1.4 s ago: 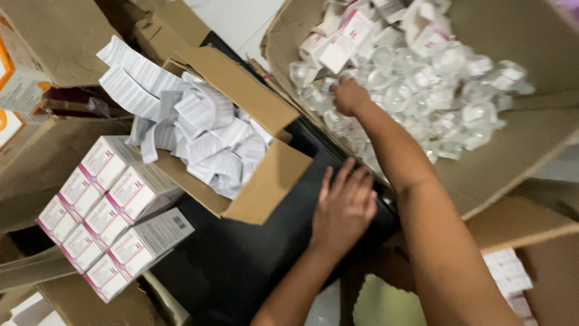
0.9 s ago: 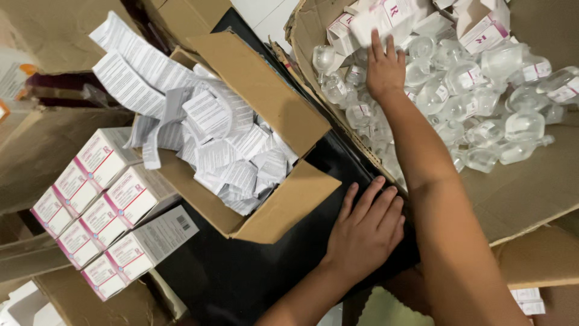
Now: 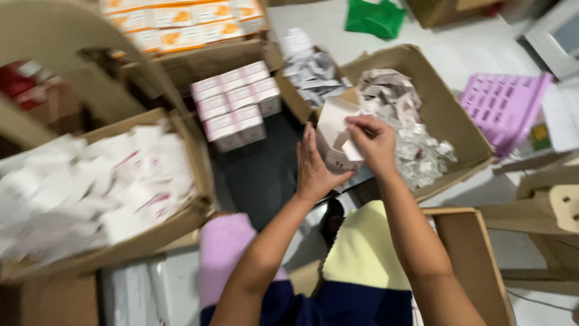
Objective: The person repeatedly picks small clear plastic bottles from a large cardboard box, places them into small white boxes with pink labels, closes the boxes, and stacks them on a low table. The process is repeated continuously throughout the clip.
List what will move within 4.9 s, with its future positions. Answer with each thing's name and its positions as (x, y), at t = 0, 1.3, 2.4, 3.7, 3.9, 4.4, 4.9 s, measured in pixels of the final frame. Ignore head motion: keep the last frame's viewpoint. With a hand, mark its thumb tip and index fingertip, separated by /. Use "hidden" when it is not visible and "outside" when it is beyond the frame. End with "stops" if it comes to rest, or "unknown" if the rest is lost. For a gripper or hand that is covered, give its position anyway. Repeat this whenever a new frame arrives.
white carton with pink label: (339, 138) (282, 160) (268, 152) stops
small clear plastic bottle: hidden hidden hidden (368, 173) (384, 159) (317, 173) (315, 172)
left hand: (353, 174)/(311, 131) (299, 177)/(266, 145) (300, 174)/(270, 161) (347, 173)/(348, 159) (350, 177)/(350, 165) (325, 177)/(317, 164) (325, 186)/(309, 162)
right hand: (350, 127)/(348, 120) (291, 167)/(286, 159) (350, 125)/(352, 115) (364, 171)/(366, 169) (380, 156)/(380, 151) (340, 121)/(340, 113) (333, 78)/(332, 79)

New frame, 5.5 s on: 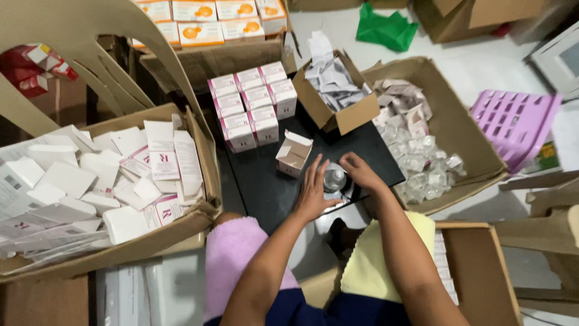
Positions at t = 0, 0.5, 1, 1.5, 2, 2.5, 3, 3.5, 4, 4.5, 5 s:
white carton with pink label: (293, 154) (293, 154) (293, 154) (293, 154) (301, 152) (308, 171) (310, 178) (316, 175) (325, 174) (323, 170) (323, 169)
small clear plastic bottle: (333, 178) (330, 174) (329, 166) (329, 165) (305, 179) (326, 167) (318, 179) (318, 175) (320, 176) (319, 172) (317, 172)
folded paper leaflet: (340, 193) (340, 181) (332, 179) (329, 176) (299, 189) (315, 168) (308, 181) hidden hidden hidden hidden
left hand: (341, 203)/(325, 162) (337, 186)/(321, 163) (331, 185)/(315, 163) (329, 196)/(318, 168) (301, 172)/(286, 153) (303, 187)/(304, 155) (303, 190)/(309, 159) (304, 192)/(309, 158) (312, 194)/(314, 161) (312, 193)/(308, 156) (311, 192)/(306, 157)
right hand: (341, 161)/(341, 160) (341, 164)/(338, 163) (327, 180)/(340, 156) (322, 175)/(341, 157) (309, 197)/(306, 168) (324, 181)/(333, 153) (321, 193)/(316, 164) (320, 183)/(323, 164) (322, 186)/(314, 168) (334, 193)/(320, 182) (328, 196)/(313, 183)

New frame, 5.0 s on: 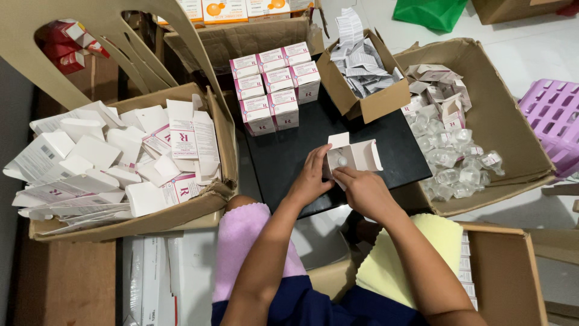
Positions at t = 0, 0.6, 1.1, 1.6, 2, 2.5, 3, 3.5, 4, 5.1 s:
white carton with pink label: (346, 159) (346, 156) (343, 153) (344, 151) (345, 153) (334, 155) (335, 154) (335, 131) (309, 96) (310, 106)
left hand: (332, 182)/(329, 145) (341, 179)/(327, 143) (333, 177)/(328, 151) (329, 178)/(327, 154) (343, 163)/(334, 141) (342, 172)/(318, 142) (339, 173)/(319, 143) (324, 154)/(309, 133) (309, 147)/(297, 129) (431, 147)/(437, 131)
right hand: (349, 187)/(334, 173) (344, 189)/(338, 171) (347, 189)/(340, 170) (342, 187)/(332, 158) (365, 140)/(373, 131) (327, 166)/(335, 155) (333, 175)/(332, 161) (331, 144)/(332, 126) (300, 116)/(304, 93) (430, 134)/(439, 123)

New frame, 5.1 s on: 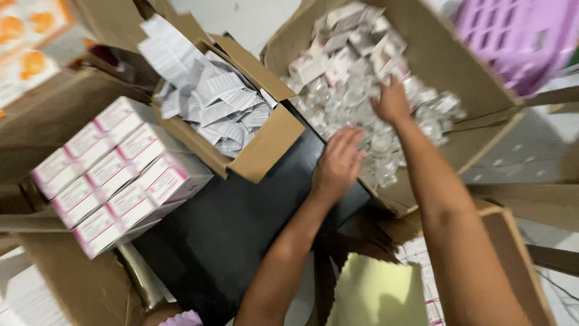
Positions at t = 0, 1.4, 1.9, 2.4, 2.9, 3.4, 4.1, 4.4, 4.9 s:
white carton with pink label: hidden (371, 159) (371, 131) (253, 217) (187, 240) (217, 232) (208, 246) stops
small clear plastic bottle: hidden hidden (399, 133) (288, 207) (235, 241) (235, 241) (254, 238) (274, 243) (279, 241)
left hand: (363, 153)/(362, 131) (350, 163)/(338, 141) (353, 146)/(337, 128) (245, 235)/(215, 230) (176, 246)/(141, 238) (205, 223)/(163, 209) (282, 219)/(251, 197) (294, 222)/(274, 196) (295, 222)/(272, 189)
right hand: (370, 99)/(376, 81) (371, 141)/(372, 133) (390, 136)/(401, 130) (289, 197)/(293, 178) (240, 125)/(224, 112) (305, 182)/(301, 181) (301, 182)/(298, 175) (296, 184)/(289, 180) (305, 184)/(298, 170)

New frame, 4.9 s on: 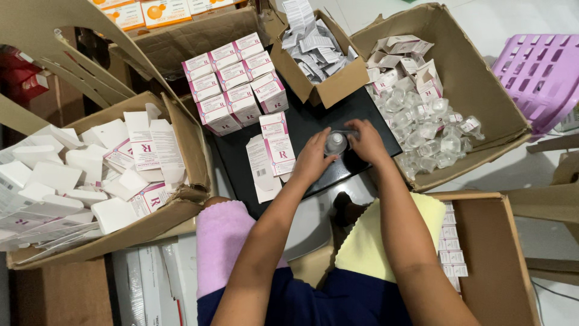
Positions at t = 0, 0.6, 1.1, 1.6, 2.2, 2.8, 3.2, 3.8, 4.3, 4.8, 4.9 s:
white carton with pink label: (271, 155) (271, 155) (271, 155) (271, 155) (272, 156) (284, 155) (296, 148) (299, 160) (296, 166) (307, 149) (306, 154)
small clear plastic bottle: (336, 143) (332, 136) (330, 130) (317, 120) (299, 117) stops
folded paper leaflet: (346, 134) (332, 143) (322, 141) (303, 136) (247, 140) stops
left hand: (338, 159)/(328, 127) (335, 148)/(319, 132) (319, 161)/(312, 142) (271, 164)/(266, 148) (259, 174)/(281, 157) (287, 161)/(253, 129) (284, 146)/(281, 133) (302, 166)/(292, 137) (302, 166)/(281, 132) (292, 190)/(272, 131) (306, 188)/(276, 139)
right hand: (350, 137)/(347, 125) (342, 149)/(342, 125) (328, 146)/(344, 116) (316, 132)/(334, 110) (313, 161)/(306, 143) (295, 161)/(296, 149) (304, 145)/(301, 129) (327, 123)/(325, 112) (308, 144)/(306, 139) (319, 131)/(316, 128) (319, 137)/(312, 138)

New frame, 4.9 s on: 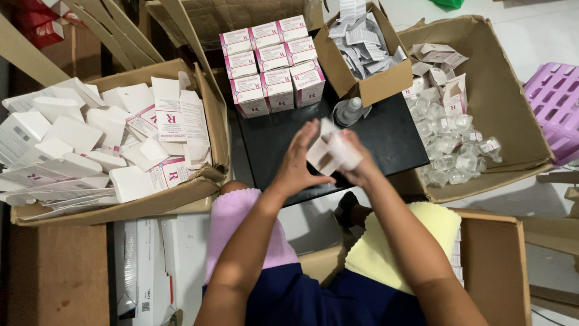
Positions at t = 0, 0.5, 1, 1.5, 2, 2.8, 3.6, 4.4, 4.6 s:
white carton with pink label: (333, 149) (295, 121) (293, 118) (295, 116) (314, 139) (325, 137) (327, 133) (328, 128) (324, 125)
small clear plastic bottle: (349, 111) (349, 111) (340, 110) (335, 121) (299, 136) (279, 151) (291, 144) hidden hidden
folded paper leaflet: (343, 121) (343, 121) (308, 121) (265, 143) (86, 221) hidden hidden hidden hidden
left hand: (333, 185)/(313, 130) (309, 137)/(280, 115) (308, 136)/(274, 116) (311, 139)/(291, 125) (323, 158)/(313, 125) (318, 153)/(311, 114) (318, 154)/(311, 113) (320, 154)/(312, 112) (320, 150)/(307, 108)
right hand: (349, 134)/(341, 135) (326, 130)/(384, 96) (341, 123)/(364, 104) (340, 129)/(359, 113) (327, 138)/(344, 109) (330, 150)/(323, 120) (328, 144)/(328, 121) (331, 143)/(318, 122) (335, 143)/(319, 135)

